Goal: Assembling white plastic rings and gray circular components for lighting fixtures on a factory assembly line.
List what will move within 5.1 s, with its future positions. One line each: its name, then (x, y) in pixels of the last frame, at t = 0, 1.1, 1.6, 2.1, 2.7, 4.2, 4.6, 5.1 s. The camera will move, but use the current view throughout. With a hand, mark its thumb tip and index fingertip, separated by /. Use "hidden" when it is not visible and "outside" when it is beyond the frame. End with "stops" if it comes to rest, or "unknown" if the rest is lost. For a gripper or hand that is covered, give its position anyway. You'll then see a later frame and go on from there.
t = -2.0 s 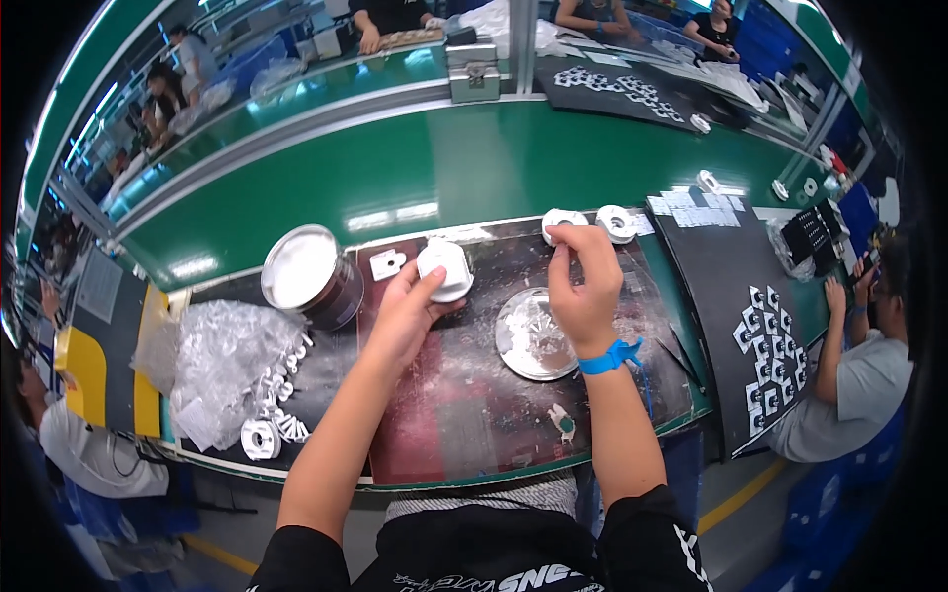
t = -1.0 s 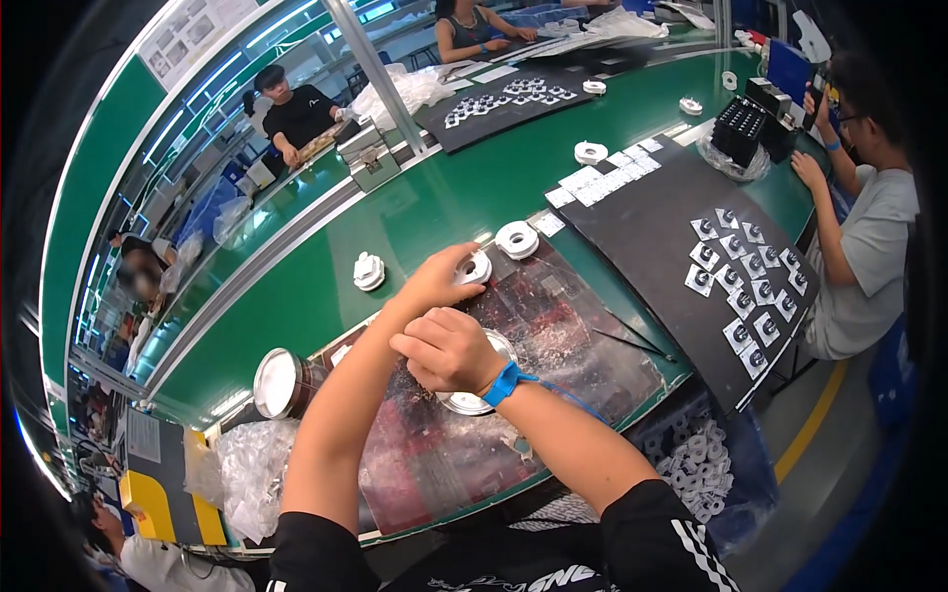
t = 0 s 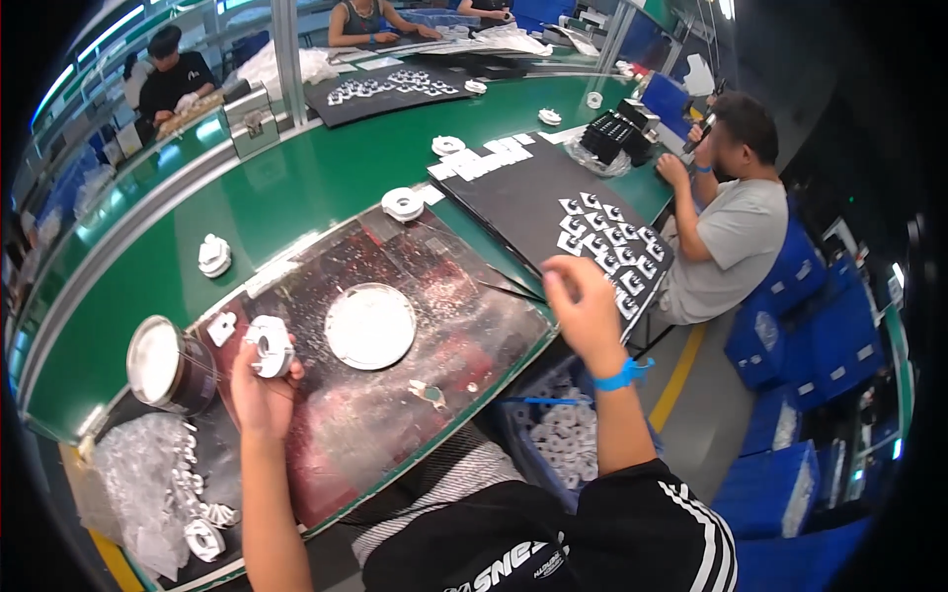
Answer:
white plastic ring: (268, 345) (228, 344) (242, 343) (247, 346) (271, 350) (271, 349) (268, 344) (245, 338)
white plastic ring: (447, 147) (447, 147) (447, 147) (447, 147) (447, 147) (447, 147) (447, 147) (311, 246)
gray square plate with round lens: hidden (274, 331) (293, 334) (291, 314) (279, 339) (281, 350) (276, 345) (255, 334)
left hand: (249, 340)/(269, 322) (269, 343)/(224, 319) (276, 345)/(244, 325) (278, 348)/(250, 326) (255, 339)/(272, 315) (275, 342)/(273, 321) (273, 334)/(274, 319) (244, 331)/(252, 315)
right hand: (556, 280)/(557, 271) (293, 339)/(273, 322) (299, 363)/(278, 314) (296, 341)/(289, 287) (299, 350)/(276, 329) (300, 333)/(282, 287) (302, 217)/(310, 178) (312, 269)/(304, 231)

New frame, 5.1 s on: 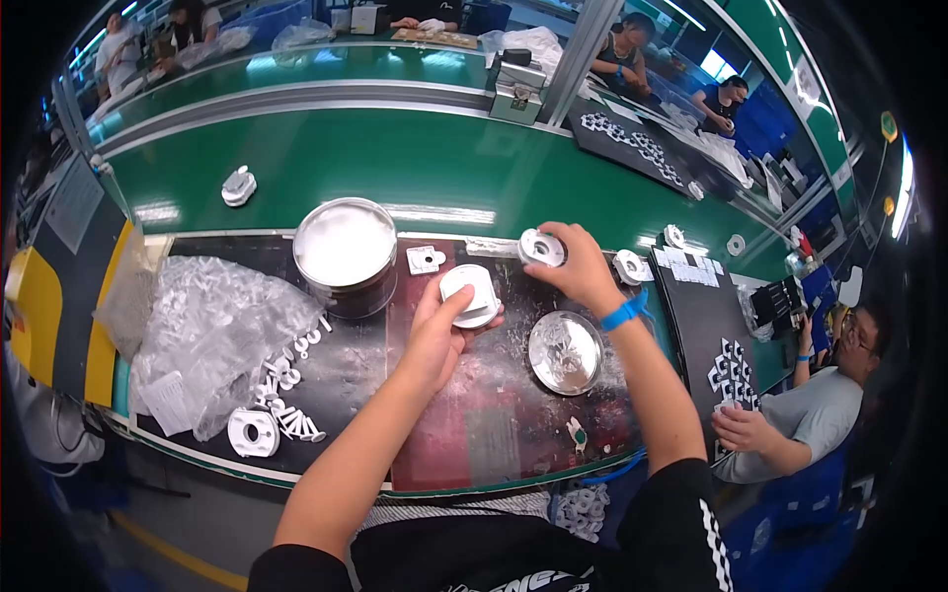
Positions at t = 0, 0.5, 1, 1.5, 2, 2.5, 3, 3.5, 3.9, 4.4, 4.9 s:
white plastic ring: (470, 295) (507, 316) (515, 328) (511, 325) (493, 285) (487, 288) (467, 288) (459, 291) (458, 291) (465, 291) (506, 332)
white plastic ring: (542, 247) (542, 267) stops
gray square plate with round lens: (470, 293) (509, 326) (515, 337) (514, 331) (500, 280) (493, 284) (469, 286) (459, 289) (459, 289) (464, 291) (507, 335)
white flat-headed plastic pin: hidden hidden hidden hidden hidden (325, 370) (581, 356) (570, 362) (569, 361) (570, 313) (538, 294)
left hand: (468, 287)/(471, 273) (516, 326)/(496, 293) (514, 326)/(506, 306) (515, 322)/(505, 299) (487, 281)/(469, 270) (493, 281)/(477, 272) (462, 281)/(458, 275) (454, 284)/(451, 279) (454, 283)/(450, 278) (461, 285)/(460, 278) (508, 321)/(503, 306)
right hand: (534, 268)/(546, 231) (532, 324)/(529, 294) (526, 332)/(520, 310) (530, 323)/(527, 299) (327, 396)/(311, 381) (335, 366)/(335, 358) (569, 359)/(574, 346) (556, 360)/(555, 352) (553, 359)/(554, 353) (575, 325)/(578, 300) (544, 299)/(541, 278)

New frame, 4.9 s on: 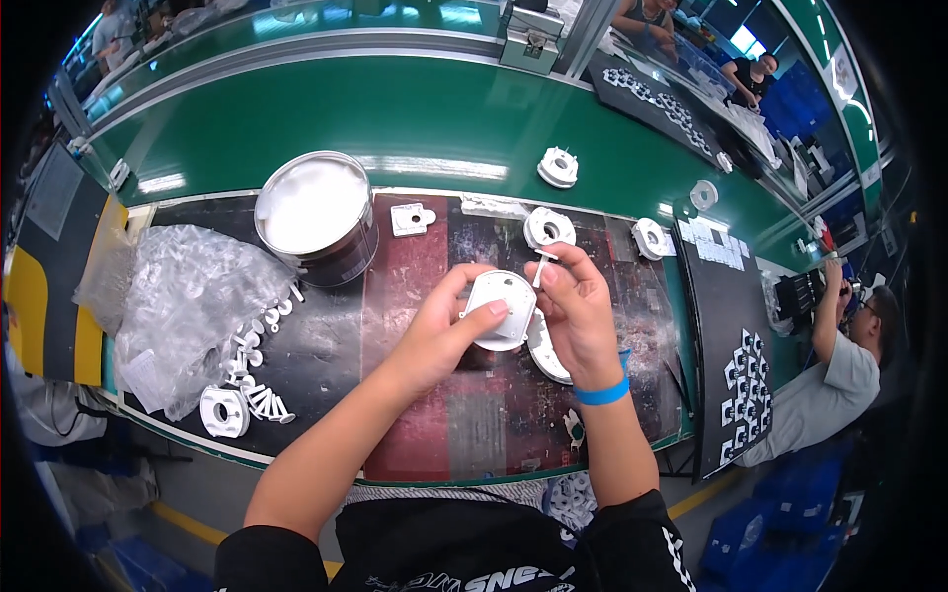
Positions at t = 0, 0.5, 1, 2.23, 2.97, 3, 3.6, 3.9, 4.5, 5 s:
white plastic ring: (499, 309) (507, 323) (509, 325) (488, 287) (488, 153) (487, 153) (363, 132) stops
white plastic ring: (557, 166) (557, 166) (557, 166) (557, 166) (557, 166) (557, 166) (512, 182) (497, 230) (451, 369) (671, 429)
left hand: (501, 298)/(500, 276) (516, 315)/(506, 289) (514, 312)/(508, 299) (513, 291)/(503, 263) (509, 147)/(490, 149) (501, 142)/(482, 143) (417, 152)/(417, 138) (451, 158)/(444, 124) (488, 262)/(484, 261) (455, 257)/(478, 265)
right hand: (548, 273)/(547, 246) (543, 277)/(544, 257) (536, 283)/(548, 260) (595, 257)/(599, 236) (596, 257)/(599, 244) (599, 255)/(602, 242) (614, 249)/(615, 235) (607, 252)/(611, 236) (618, 258)/(611, 247) (715, 402)/(717, 397)

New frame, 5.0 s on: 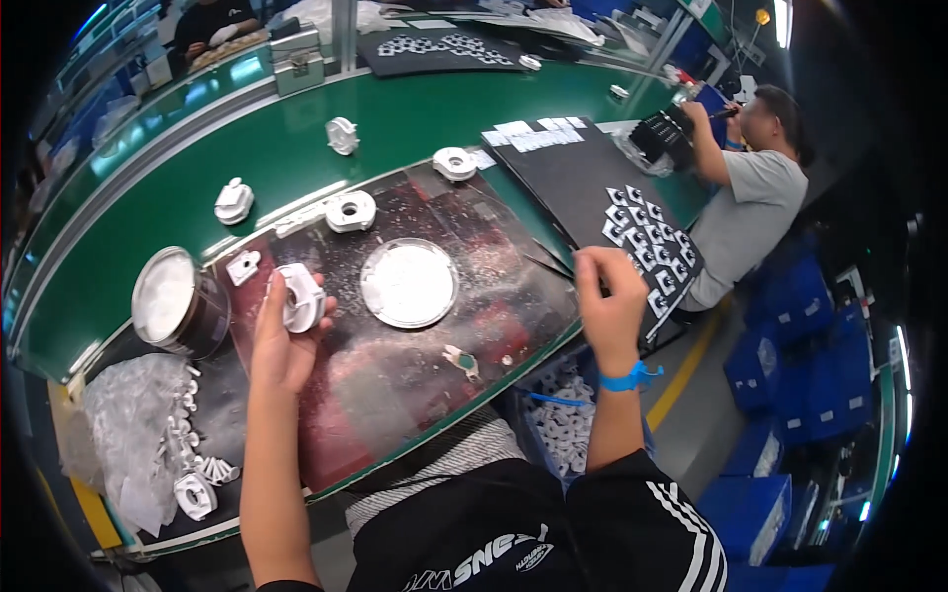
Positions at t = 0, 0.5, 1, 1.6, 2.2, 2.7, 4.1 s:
white plastic ring: (298, 297) (310, 289) (225, 310) (184, 324) (211, 319) (212, 350) (220, 318)
white plastic ring: (342, 135) (342, 135) (342, 135) (262, 167) hidden hidden (318, 228)
gray square plate with round lens: hidden (652, 295) (341, 293) (305, 275) (342, 231) (324, 251) (365, 249)
left hand: (273, 278)/(299, 273) (297, 289)/(308, 271) (322, 293)/(283, 258) (293, 278)/(251, 262) (310, 251)/(263, 229) (320, 262)/(268, 232) (293, 293)/(280, 270)
right hand: (585, 264)/(585, 259) (655, 300)/(664, 290) (359, 303)/(341, 272) (270, 170)/(258, 147) (343, 208)/(316, 202) (338, 262)/(323, 208) (379, 252)/(355, 213)

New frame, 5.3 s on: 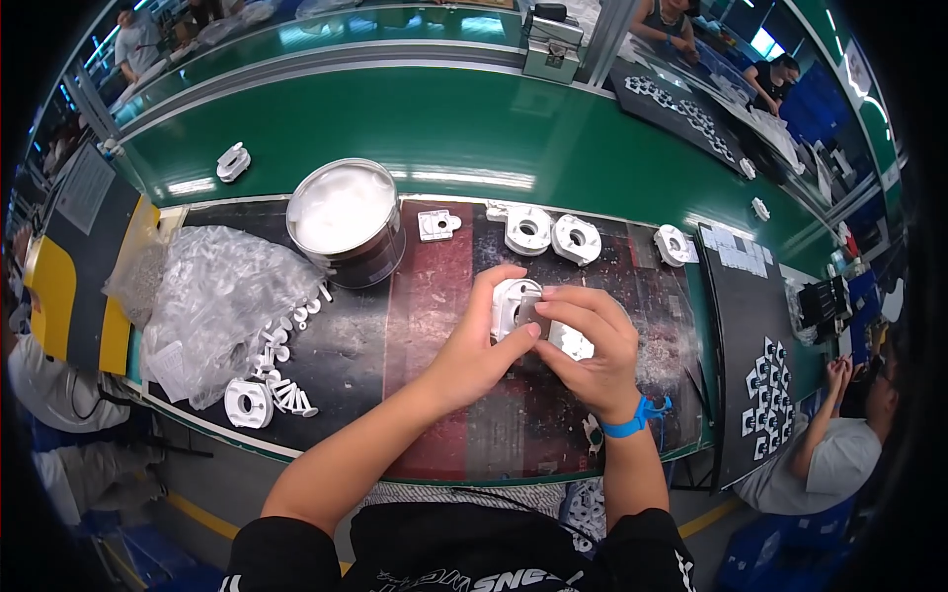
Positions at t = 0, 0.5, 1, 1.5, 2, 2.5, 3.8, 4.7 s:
white plastic ring: (515, 308) (515, 313) (514, 309) (514, 312) (520, 318) (505, 301) (521, 253) (501, 257)
gray square plate with round lens: (532, 312) (525, 313) (523, 311) (520, 312) (529, 322) (506, 304) hidden hidden
left hand: (535, 329)/(523, 276) (527, 324)/(521, 273) (526, 325)/(527, 274) (515, 318)/(523, 273) (526, 309)/(531, 279) (520, 297)/(520, 263) (526, 245)/(519, 230) (525, 286)/(517, 246)
right hand: (538, 343)/(544, 310) (534, 343)/(529, 311) (532, 344)/(528, 313) (531, 344)/(526, 314) (535, 344)/(549, 293) (588, 311)/(580, 291) (327, 341)/(318, 330) (382, 374)/(368, 361)

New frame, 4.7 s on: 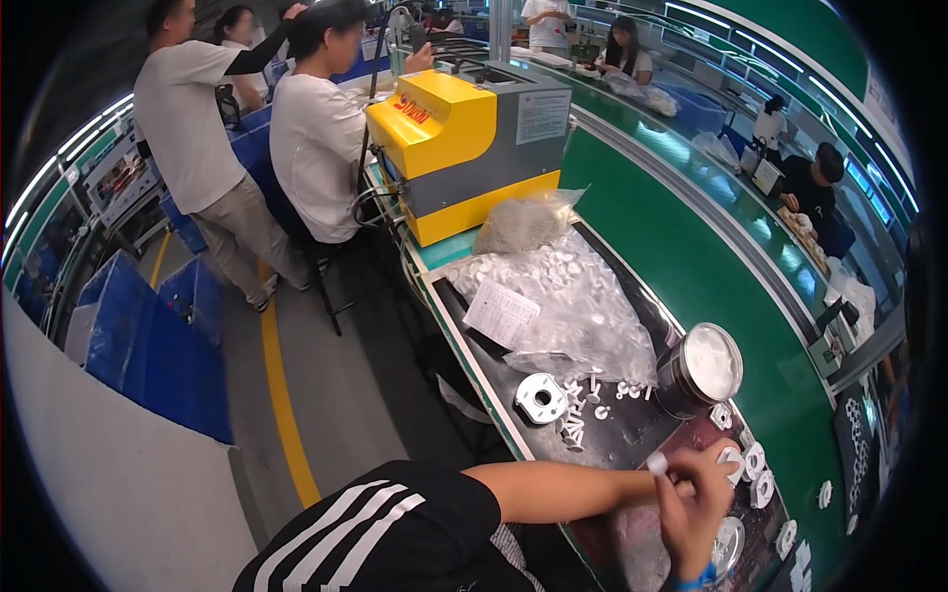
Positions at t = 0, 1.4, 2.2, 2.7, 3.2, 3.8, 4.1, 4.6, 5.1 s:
white plastic ring: (729, 465) (720, 476) (723, 480) (723, 507) (720, 511) (715, 516) (716, 512) (758, 482) (781, 442)
gray square plate with round lens: hidden (722, 475) (724, 479) (723, 507) (719, 512) (714, 518) (715, 514) (757, 481) hidden
white flat-headed plastic pin: (658, 463) (717, 559) (763, 511) (758, 499) (749, 505) (738, 512) (731, 506) hidden hidden
left hand: (723, 492)/(741, 466) (730, 471)/(736, 461) (734, 475)/(738, 464) (734, 509)/(738, 496) unknown
right hand: (664, 476)/(674, 464) (712, 553)/(716, 548) (755, 522)/(771, 505) (755, 507)/(762, 494) unknown

